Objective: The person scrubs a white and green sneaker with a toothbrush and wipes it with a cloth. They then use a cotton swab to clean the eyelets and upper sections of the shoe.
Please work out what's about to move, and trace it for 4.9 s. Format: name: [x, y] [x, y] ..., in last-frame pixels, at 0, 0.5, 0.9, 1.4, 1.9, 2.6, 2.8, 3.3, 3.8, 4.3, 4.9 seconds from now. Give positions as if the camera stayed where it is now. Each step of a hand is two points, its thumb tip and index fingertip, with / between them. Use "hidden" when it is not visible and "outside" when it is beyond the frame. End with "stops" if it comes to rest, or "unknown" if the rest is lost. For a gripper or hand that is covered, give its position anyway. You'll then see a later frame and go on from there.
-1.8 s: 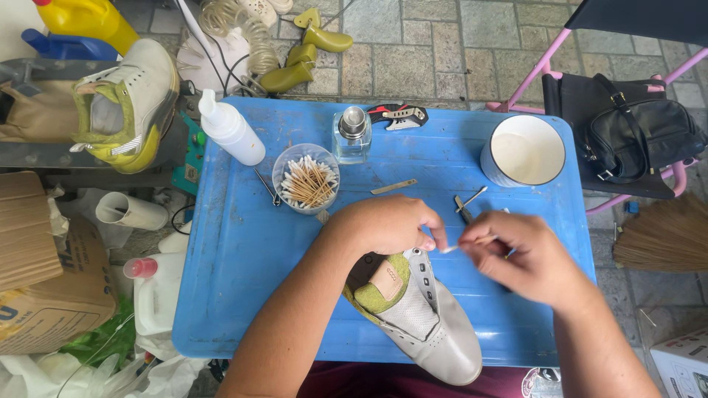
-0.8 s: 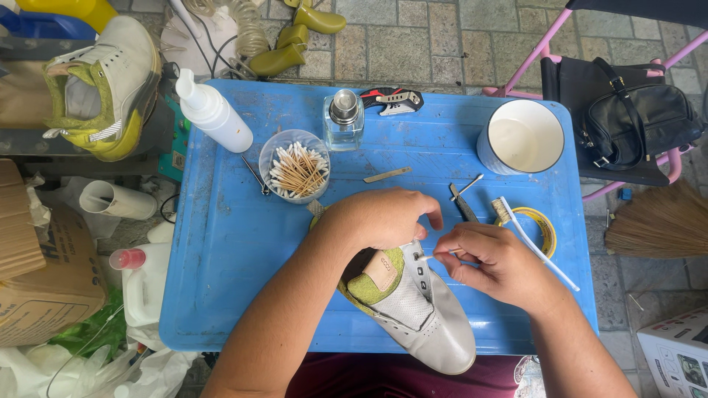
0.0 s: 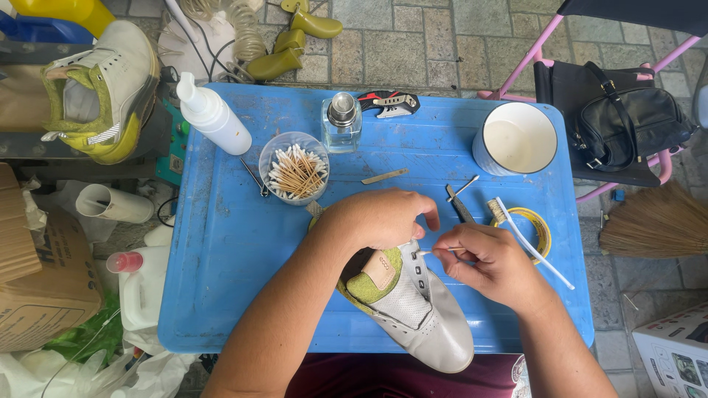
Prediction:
wooden cotton swab: [442, 250] [439, 260] [437, 262] [429, 260] [430, 253] [438, 258] [430, 249] [436, 257] [429, 264] [423, 254] [460, 215]
right hand: [442, 265]/[443, 252] [438, 270]/[435, 260] [437, 274]/[436, 261] [428, 271]/[429, 260] [428, 265]/[429, 254] [429, 266]/[434, 260] [429, 261]/[432, 250] [434, 271]/[442, 262] [420, 280]/[430, 270] [417, 270]/[428, 260] [465, 216]/[468, 218]

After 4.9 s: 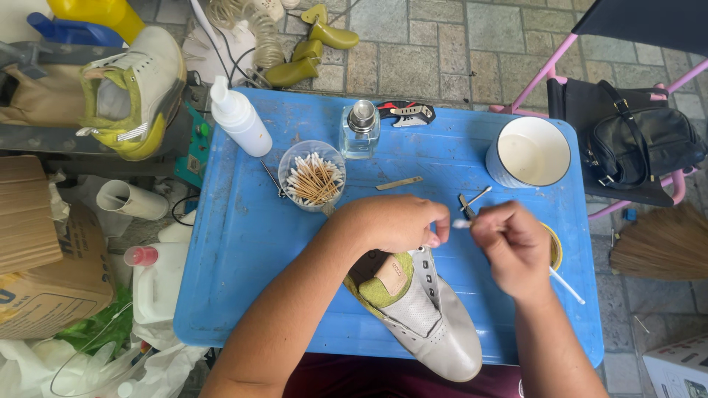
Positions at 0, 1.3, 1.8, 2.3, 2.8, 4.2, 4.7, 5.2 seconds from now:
wooden cotton swab: [476, 223] [474, 205] [445, 252] [440, 253] [440, 252] [437, 244] [438, 246] [432, 250]
left hand: [438, 246]/[438, 240] [431, 243]/[434, 245] [433, 241]/[421, 240] [432, 243]/[420, 240] [432, 242]/[418, 241] [423, 243]/[414, 241] [425, 242]/[416, 241] [430, 245]/[415, 240]
right hand: [480, 225]/[484, 227] [475, 202]/[475, 204] [446, 257]/[452, 254] [436, 257]/[445, 256] [435, 256]/[446, 252] [433, 253]/[436, 237] stops

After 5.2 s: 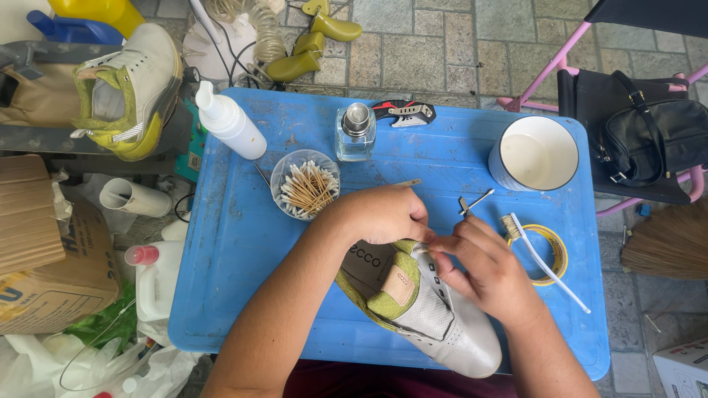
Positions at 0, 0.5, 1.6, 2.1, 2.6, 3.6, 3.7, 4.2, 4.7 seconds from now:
wooden cotton swab: [434, 249] [431, 250] [435, 252] [435, 253] [439, 253] [434, 252] [433, 254] [428, 329] [454, 304]
left hand: [432, 242]/[417, 237] [433, 241]/[426, 235] [434, 239]/[429, 242] [434, 243]/[433, 243] [434, 244]/[436, 237] [434, 239]/[434, 234] [433, 238]/[434, 233] [439, 242]/[441, 238] [427, 251]/[430, 235]
right hand: [433, 256]/[437, 241] [432, 258]/[435, 244] [432, 263]/[436, 244] [434, 261]/[440, 246] [437, 258]/[442, 247] [431, 262]/[439, 250] [432, 267]/[436, 253] [433, 330]/[436, 323] [461, 305]/[454, 299]

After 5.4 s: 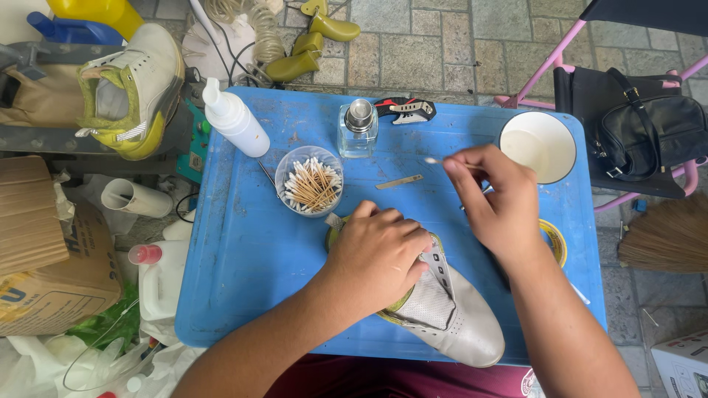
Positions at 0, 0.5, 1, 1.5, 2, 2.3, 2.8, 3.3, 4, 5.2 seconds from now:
wooden cotton swab: [449, 164] [382, 103] [443, 153] [447, 260] [436, 252] [436, 253] [435, 253] [437, 257] [436, 257] [438, 251]
left hand: [418, 260]/[421, 248] [418, 250]/[413, 247] [428, 257]/[427, 242] [426, 247]/[427, 235] [422, 246]/[421, 237] [423, 246]/[423, 236] [424, 246]/[424, 235] [422, 249]/[423, 236] [424, 248]/[424, 235] [429, 268]/[435, 225]
right hand: [451, 166]/[456, 168] [384, 111]/[396, 109] [450, 157]/[457, 156] [454, 268]/[460, 260] [447, 267]/[446, 249] [442, 264]/[444, 250] [442, 267]/[448, 261] [440, 269]/[447, 261] [437, 270]/[446, 262] [441, 263]/[448, 255]

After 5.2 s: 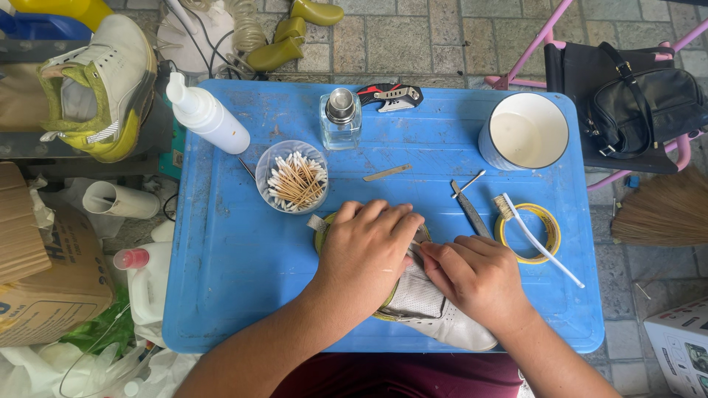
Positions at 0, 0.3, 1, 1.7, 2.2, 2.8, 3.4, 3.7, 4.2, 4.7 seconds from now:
wooden cotton swab: [420, 247] [443, 236] [424, 244] [457, 198] hidden hidden hidden hidden hidden hidden
wooden cotton swab: hidden hidden hidden hidden hidden hidden [311, 139] [359, 93] [362, 103] [398, 112]
left hand: [412, 264]/[415, 221] [411, 267]/[414, 225] [408, 267]/[409, 228] [406, 264]/[405, 210] [407, 260]/[404, 239] [404, 258]/[402, 240] [407, 266]/[403, 227] [414, 260]/[409, 207] [402, 250]/[411, 234] [410, 264]/[413, 242]
right hand: [424, 258]/[430, 250] [442, 247]/[450, 245] [428, 252]/[434, 243] [454, 197]/[460, 195] [300, 180]/[309, 176] [296, 171]/[300, 171] [312, 146]/[307, 134] [373, 97]/[370, 83] [366, 106]/[372, 98] [399, 114]/[405, 107]

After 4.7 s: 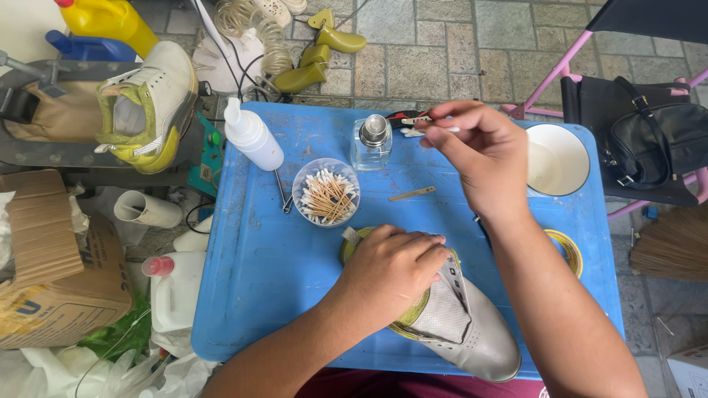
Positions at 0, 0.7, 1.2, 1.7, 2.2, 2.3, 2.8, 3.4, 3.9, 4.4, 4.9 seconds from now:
wooden cotton swab: [433, 130] [478, 264] [463, 262] [463, 269] [444, 266] [443, 267] [442, 266] [439, 264] [440, 270] [441, 265] [456, 284]
right hand: [432, 133]/[440, 126] [490, 271]/[481, 260] [458, 267]/[456, 260] [454, 276]/[459, 268] [459, 284]/[455, 267] [457, 286]/[453, 268] [451, 279]/[454, 266] [447, 276]/[451, 264] [443, 282]/[452, 277] stops

